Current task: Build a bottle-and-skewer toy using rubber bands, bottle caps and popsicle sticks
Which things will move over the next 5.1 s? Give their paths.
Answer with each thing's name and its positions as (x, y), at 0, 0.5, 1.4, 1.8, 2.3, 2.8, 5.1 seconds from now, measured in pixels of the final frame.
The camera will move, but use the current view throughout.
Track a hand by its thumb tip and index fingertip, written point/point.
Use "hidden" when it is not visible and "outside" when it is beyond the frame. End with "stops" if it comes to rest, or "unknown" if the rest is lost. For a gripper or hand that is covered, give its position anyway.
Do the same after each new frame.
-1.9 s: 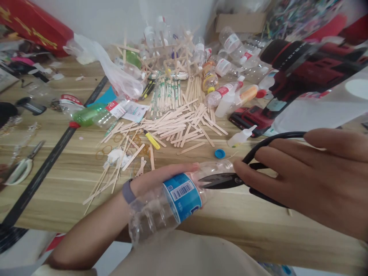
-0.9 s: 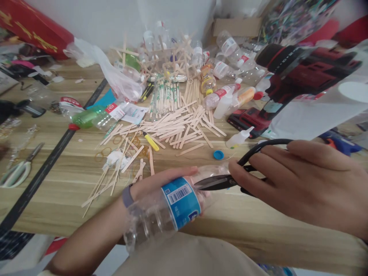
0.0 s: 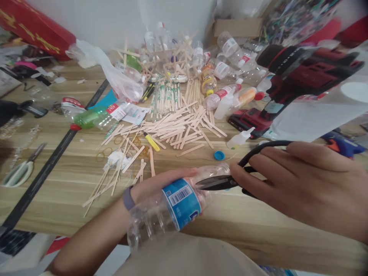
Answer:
clear plastic bottle with blue label: (178, 205) (178, 214) (173, 191) (177, 193) (178, 194) (180, 191) hidden
black-handled scissors: (245, 179) (245, 185) (250, 180) (245, 189) (242, 190) (235, 202) (224, 203)
left hand: (196, 169)/(206, 192) (200, 180)/(210, 215) (185, 157)/(197, 163) (188, 158)/(197, 162) (194, 163)/(199, 164) (189, 160)/(197, 158) unknown
right hand: (261, 171)/(239, 173) (254, 176)/(236, 176) (254, 176)/(236, 166) (243, 182)/(231, 183) (237, 181)/(231, 188) (222, 201)/(220, 199) (204, 208)/(209, 195)

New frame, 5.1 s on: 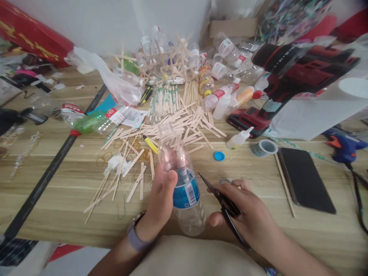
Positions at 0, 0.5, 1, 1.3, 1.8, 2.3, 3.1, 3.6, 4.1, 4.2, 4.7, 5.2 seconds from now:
clear plastic bottle with blue label: hidden (181, 173) (180, 174) (177, 176) (185, 180) (191, 185) (194, 187) (195, 189) (195, 188) (196, 188) (197, 187) (196, 195)
black-handled scissors: (225, 205) (225, 204) (225, 199) (226, 200) (229, 199) (234, 196) (236, 194) (233, 191) (231, 188) (231, 188) (230, 185) (232, 181)
right hand: (205, 212)/(210, 198) (208, 215)/(214, 193) (209, 205)/(219, 190) (208, 206)/(220, 193) (220, 203)/(223, 189) (240, 192)/(229, 186) (243, 188)/(231, 184) (240, 188)/(229, 182) (233, 185)/(227, 180) (234, 185)/(228, 179) (234, 179)/(226, 176) (226, 178)/(227, 172)

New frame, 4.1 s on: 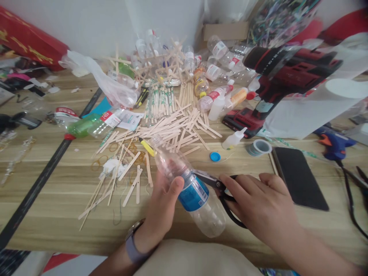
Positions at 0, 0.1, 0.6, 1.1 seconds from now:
clear plastic bottle with blue label: (190, 189) (191, 190) (192, 189) (192, 197)
black-handled scissors: (225, 189) (225, 189) (225, 185) (227, 181)
left hand: (178, 175)/(174, 160) (177, 173)/(176, 160) (178, 170)/(178, 160) (179, 180)/(184, 168)
right hand: (228, 185)/(222, 180) (228, 186)/(223, 180) (229, 179)/(221, 176) (221, 179)/(222, 173)

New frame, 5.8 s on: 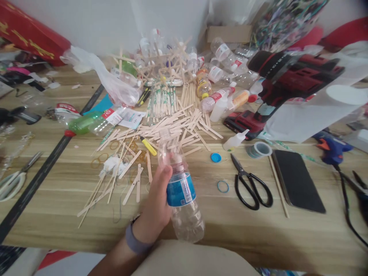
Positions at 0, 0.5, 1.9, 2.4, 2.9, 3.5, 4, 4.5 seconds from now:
clear plastic bottle with blue label: (180, 187) (176, 178) (172, 162) (164, 158) (158, 152) (154, 149) stops
black-handled scissors: (248, 181) (248, 181) hidden (233, 197) (221, 198) (205, 193) (209, 203) (205, 193)
left hand: (168, 163)/(172, 154) (165, 153)/(172, 150) (177, 160)/(175, 159) (166, 151)/(168, 153) (152, 142)/(163, 146) (150, 141)/(157, 141) (162, 144)/(160, 143) (164, 145)/(162, 144)

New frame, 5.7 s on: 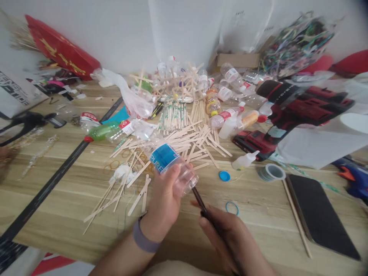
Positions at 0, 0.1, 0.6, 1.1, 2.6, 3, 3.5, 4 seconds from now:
clear plastic bottle with blue label: (166, 159) (164, 161) (164, 159) (165, 159) (166, 156) (166, 157) (169, 159) (164, 149)
black-handled scissors: (209, 214) (208, 214) (209, 213) (209, 213) (208, 214) (209, 212) (213, 217) (246, 220)
left hand: (180, 162)/(178, 159) (180, 164)/(175, 160) (180, 163)/(178, 160) (178, 163)/(180, 161) (169, 152)/(175, 156) (171, 152)/(172, 154) (180, 158)/(175, 157) (167, 150)/(175, 150)

